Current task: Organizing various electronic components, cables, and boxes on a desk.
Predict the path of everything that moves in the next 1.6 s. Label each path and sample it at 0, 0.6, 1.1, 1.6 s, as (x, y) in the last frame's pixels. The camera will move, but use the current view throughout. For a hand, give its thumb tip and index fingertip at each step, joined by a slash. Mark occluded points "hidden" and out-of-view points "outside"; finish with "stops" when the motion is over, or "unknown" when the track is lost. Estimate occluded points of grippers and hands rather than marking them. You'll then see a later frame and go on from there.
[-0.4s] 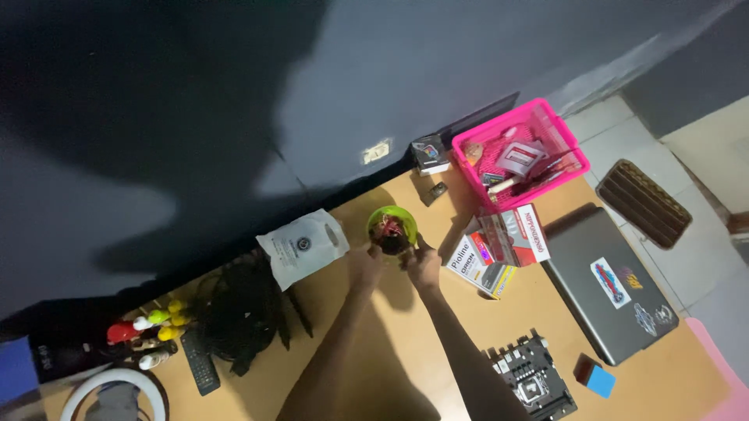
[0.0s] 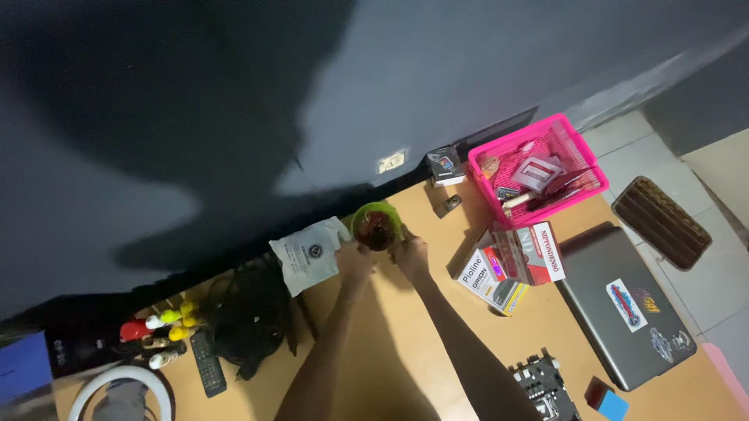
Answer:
left hand: (352, 239)/(364, 237) (426, 178)/(421, 170) (436, 173)/(431, 175) (430, 178)/(425, 180)
right hand: (401, 235)/(397, 223) (453, 160)/(455, 156) (444, 172)/(449, 175) (447, 166)/(451, 159)

